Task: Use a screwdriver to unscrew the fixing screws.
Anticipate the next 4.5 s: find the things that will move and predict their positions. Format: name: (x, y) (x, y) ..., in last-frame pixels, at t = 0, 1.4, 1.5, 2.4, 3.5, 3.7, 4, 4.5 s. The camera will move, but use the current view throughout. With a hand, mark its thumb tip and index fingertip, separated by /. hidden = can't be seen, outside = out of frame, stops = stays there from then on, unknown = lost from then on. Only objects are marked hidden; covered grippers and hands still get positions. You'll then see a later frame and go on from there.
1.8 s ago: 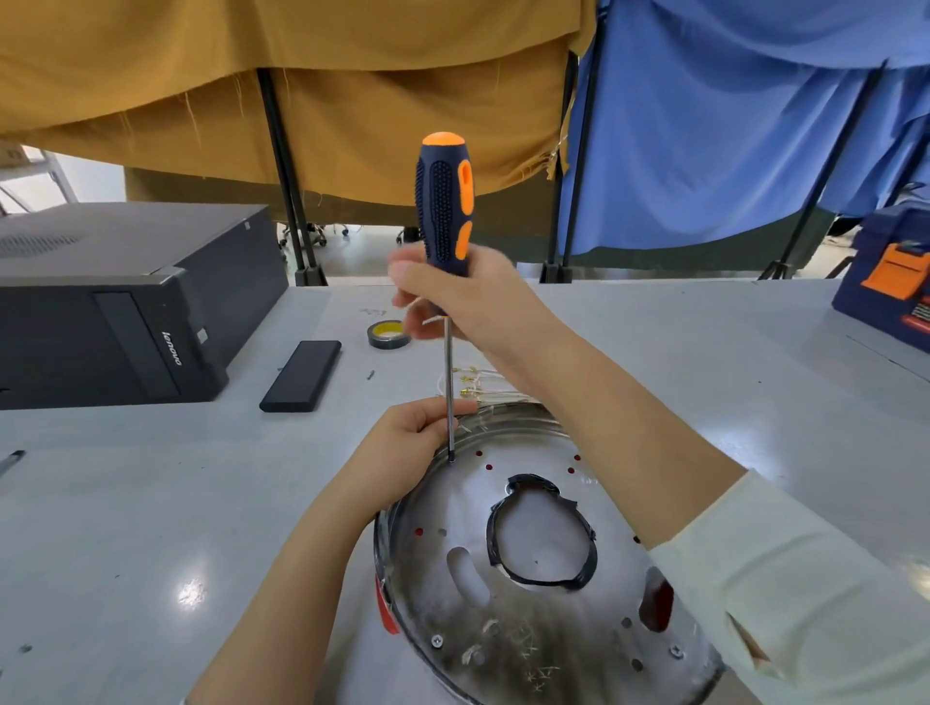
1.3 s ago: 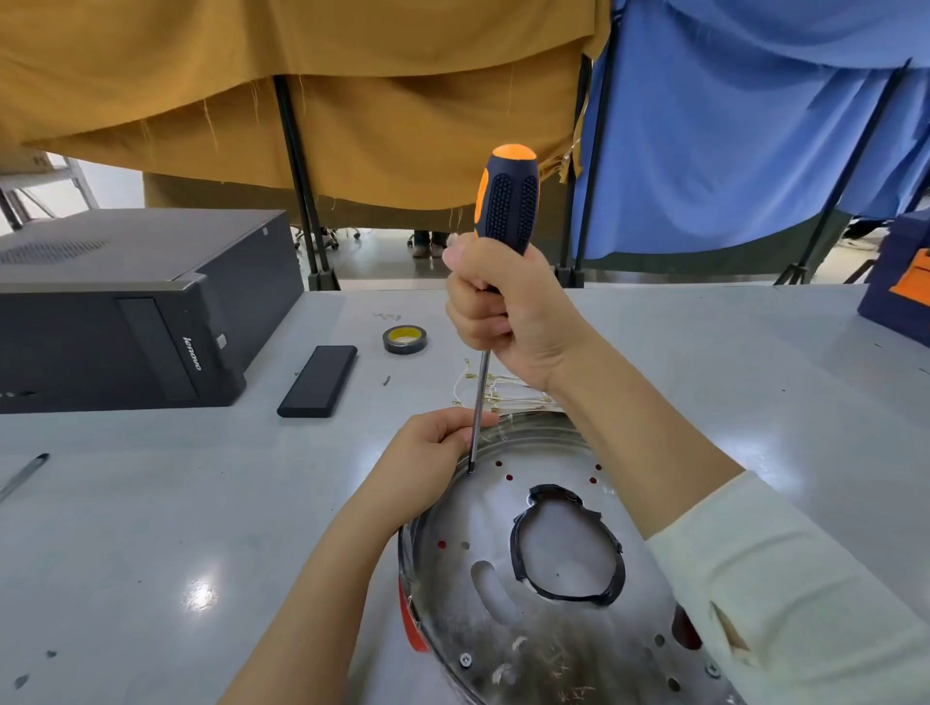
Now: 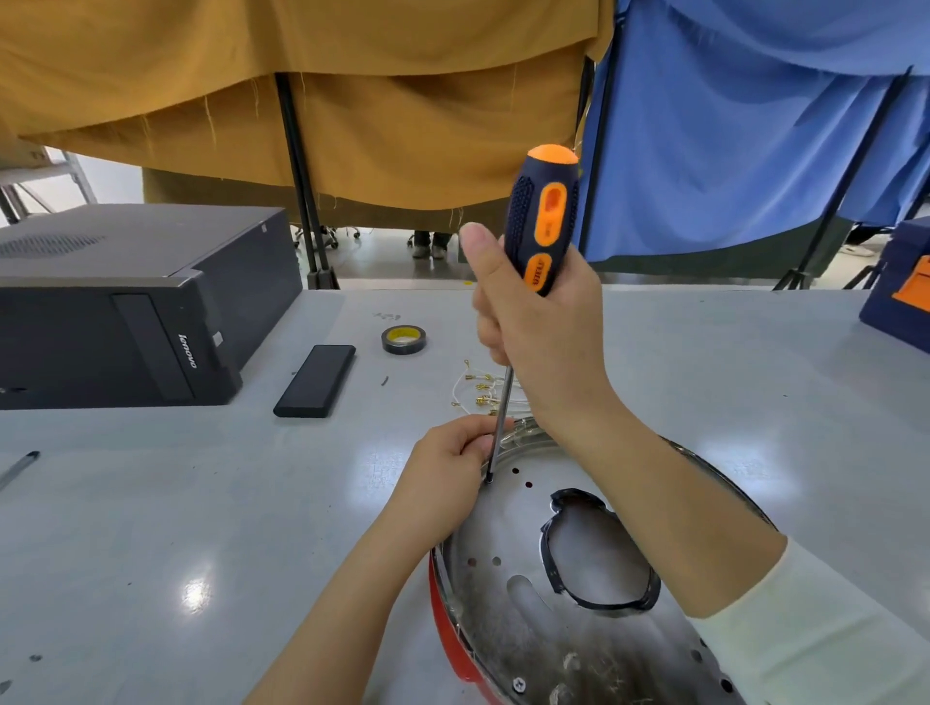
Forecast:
navy and orange screwdriver: (533, 269) (548, 269) (548, 275) (503, 272) (530, 260) (534, 256) (539, 262) (524, 258)
right hand: (469, 240)/(500, 274) (479, 257)/(524, 289) (465, 271)/(527, 307) (436, 280)/(476, 285) (525, 245)/(499, 241) (502, 258)/(518, 258) (547, 242)/(524, 254) (519, 255)/(510, 261)

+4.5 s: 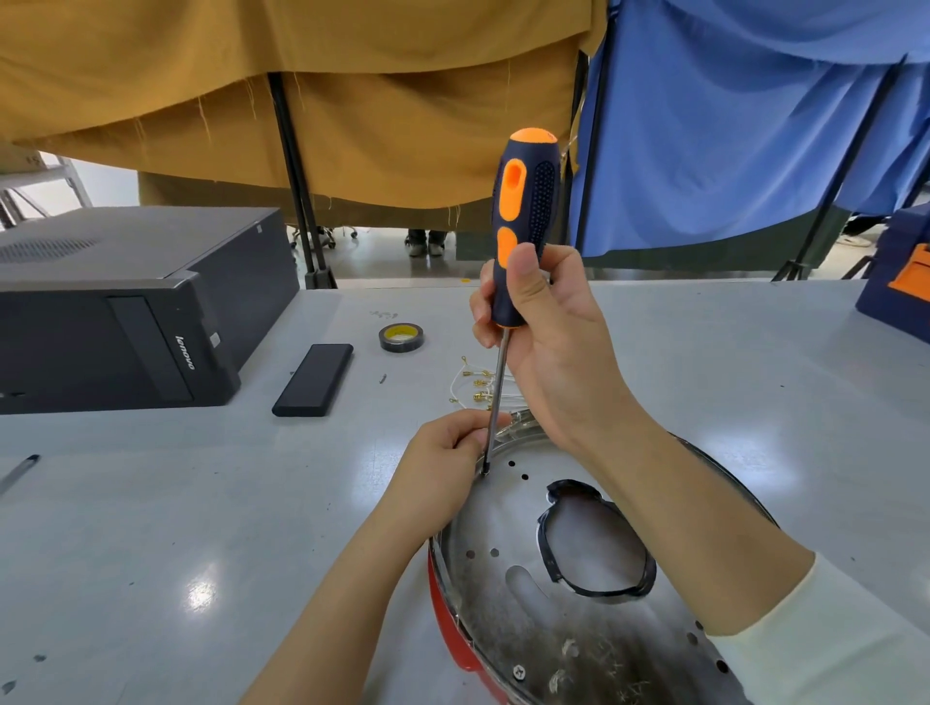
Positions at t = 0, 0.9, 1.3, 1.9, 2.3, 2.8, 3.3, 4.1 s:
right hand: (513, 250)/(504, 256) (515, 253)/(479, 254) (543, 244)/(471, 265) (505, 253)/(477, 260) (523, 246)/(461, 260) (527, 250)/(478, 258) (534, 247)/(469, 264) (538, 250)/(466, 253)

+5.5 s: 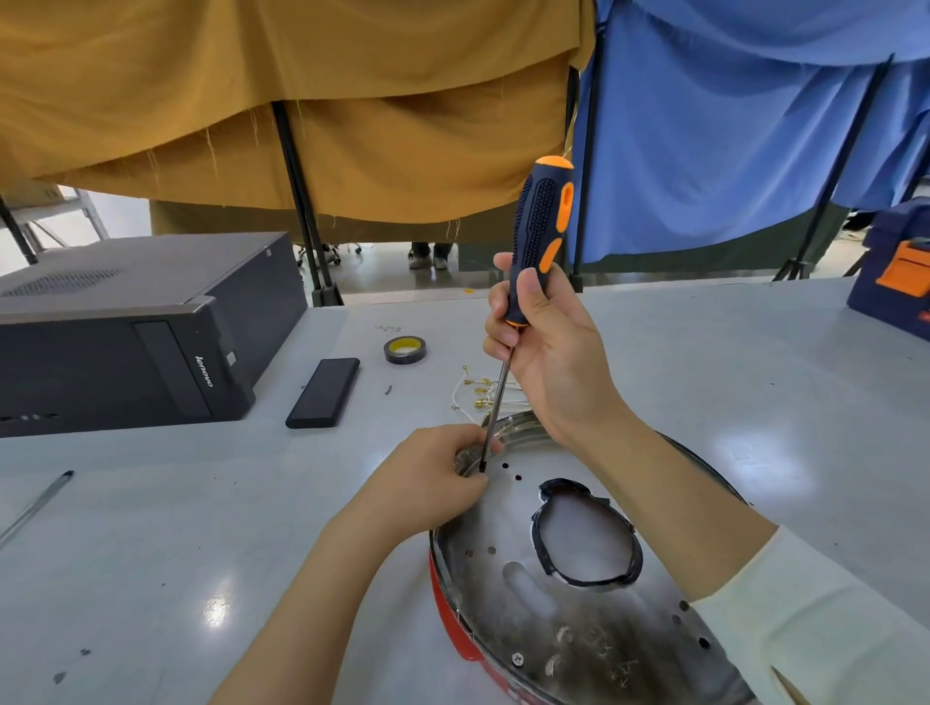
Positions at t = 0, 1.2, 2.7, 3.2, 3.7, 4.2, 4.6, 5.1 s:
navy and orange screwdriver: (529, 266) (729, 364) (588, 472) (587, 477) (593, 464) (624, 439) (619, 444) (615, 442)
round red cooker base with metal plate: (590, 560) (594, 563) (593, 561) (595, 552) (597, 558) (579, 576) (586, 591) (562, 588)
small metal screw: (481, 468) hidden hidden hidden hidden (428, 392) stops
left hand: (480, 468)/(506, 449) (476, 453)/(487, 461) (424, 379)/(430, 379) (423, 382)/(429, 383) (512, 403)/(516, 400) (439, 473)/(466, 435) (486, 464)/(478, 411) (444, 467)/(464, 450)
right hand: (518, 274)/(490, 262) (654, 336)/(629, 321) (572, 482)/(561, 470) (583, 480)/(570, 463) (583, 473)/(573, 467) (621, 469)/(602, 443) (616, 466)/(598, 455) (604, 472)/(591, 451)

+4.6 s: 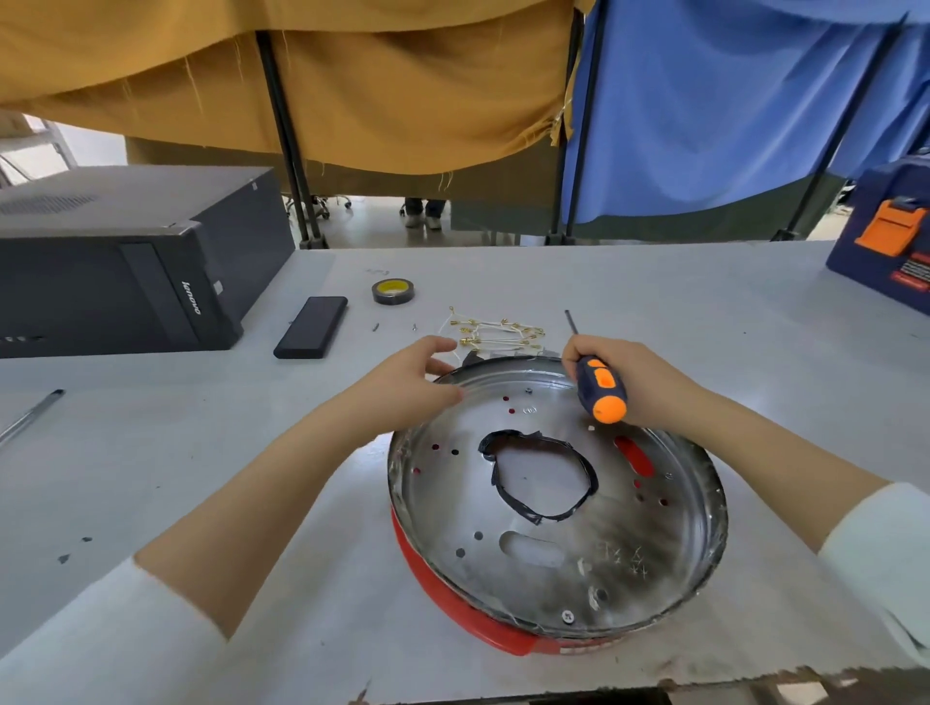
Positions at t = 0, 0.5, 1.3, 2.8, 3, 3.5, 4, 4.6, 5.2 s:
navy and orange screwdriver: (593, 369) (589, 367) (577, 340) (555, 234) (550, 237) (534, 252) (485, 198) (552, 190) (508, 192)
round red cooker base with metal plate: (554, 499) (532, 498) (547, 504) stops
small metal screw: (529, 391) (529, 391) (529, 391) (529, 391) (529, 391) (476, 395) stops
left hand: (467, 385)/(462, 339) (427, 390)/(447, 377) (439, 387)/(458, 362) (445, 384)/(459, 369) (444, 384)/(458, 370) (446, 383)/(455, 374) (445, 383)/(452, 382) (449, 384)/(459, 367) (478, 367)/(482, 376)
right hand: (589, 391)/(572, 378) (577, 396)/(566, 375) (532, 356)/(538, 322) (508, 236)/(552, 287) (503, 238)/(553, 286) (485, 249)/(542, 292) (460, 209)/(485, 245) (526, 198)/(535, 246) (480, 193)/(501, 238)

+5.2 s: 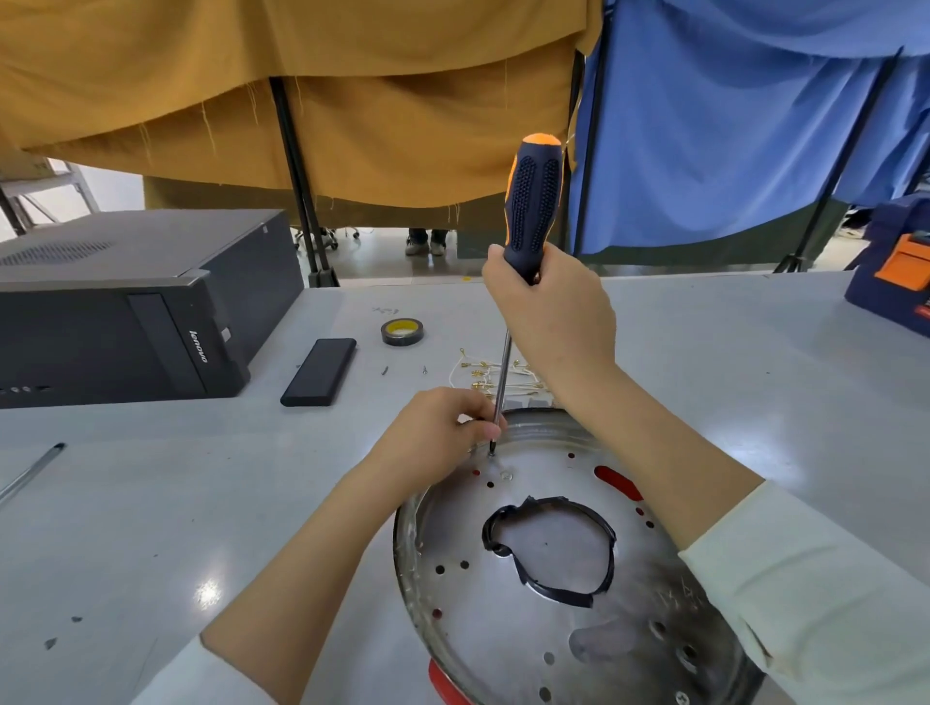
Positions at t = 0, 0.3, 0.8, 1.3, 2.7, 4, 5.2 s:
navy and orange screwdriver: (525, 247) (513, 245) (505, 249) (503, 247) (528, 251) (515, 247) (511, 248)
left hand: (494, 421)/(498, 433) (485, 422)/(494, 437) (478, 426)/(495, 441) (480, 423)/(494, 442) (474, 445)/(504, 401) (471, 443)/(499, 407) (467, 442)/(502, 412)
right hand: (495, 248)/(518, 294) (472, 258)/(489, 283) (478, 276)/(492, 286) (458, 249)/(493, 273) (479, 248)/(507, 260) (477, 253)/(497, 252) (501, 262)/(478, 283)

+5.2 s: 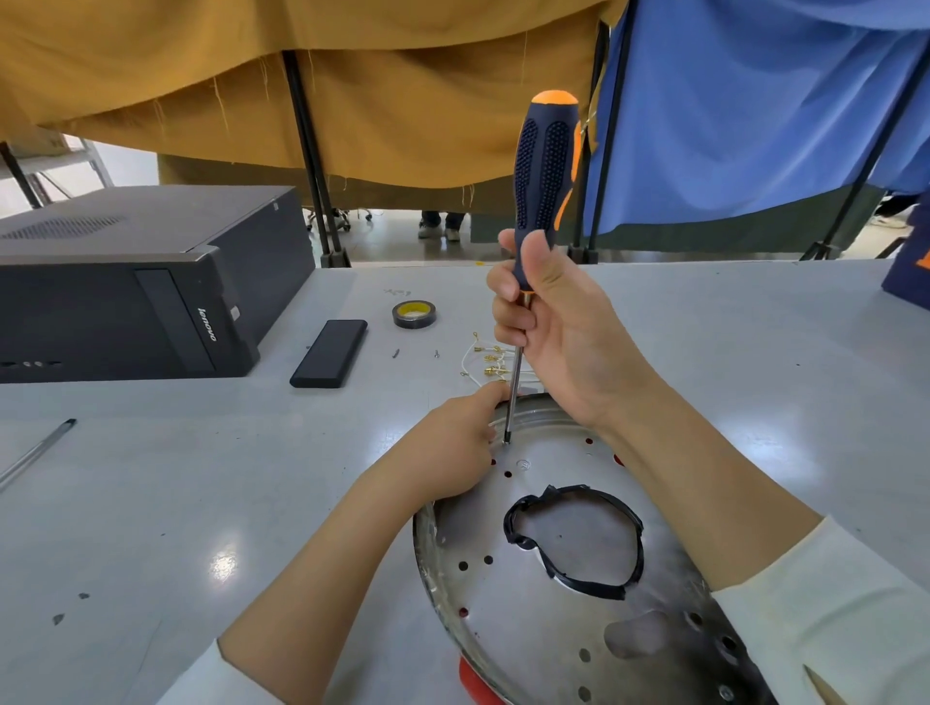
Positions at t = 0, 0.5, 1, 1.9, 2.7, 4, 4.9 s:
navy and orange screwdriver: (535, 222) (534, 220) (541, 221) (551, 220) (553, 215) (548, 213) (582, 213)
right hand: (524, 238)/(498, 260) (528, 236)/(488, 246) (549, 232)/(504, 259) (529, 239)/(524, 255) (543, 229)/(519, 258) (498, 249)/(536, 261) (523, 230)/(566, 251)

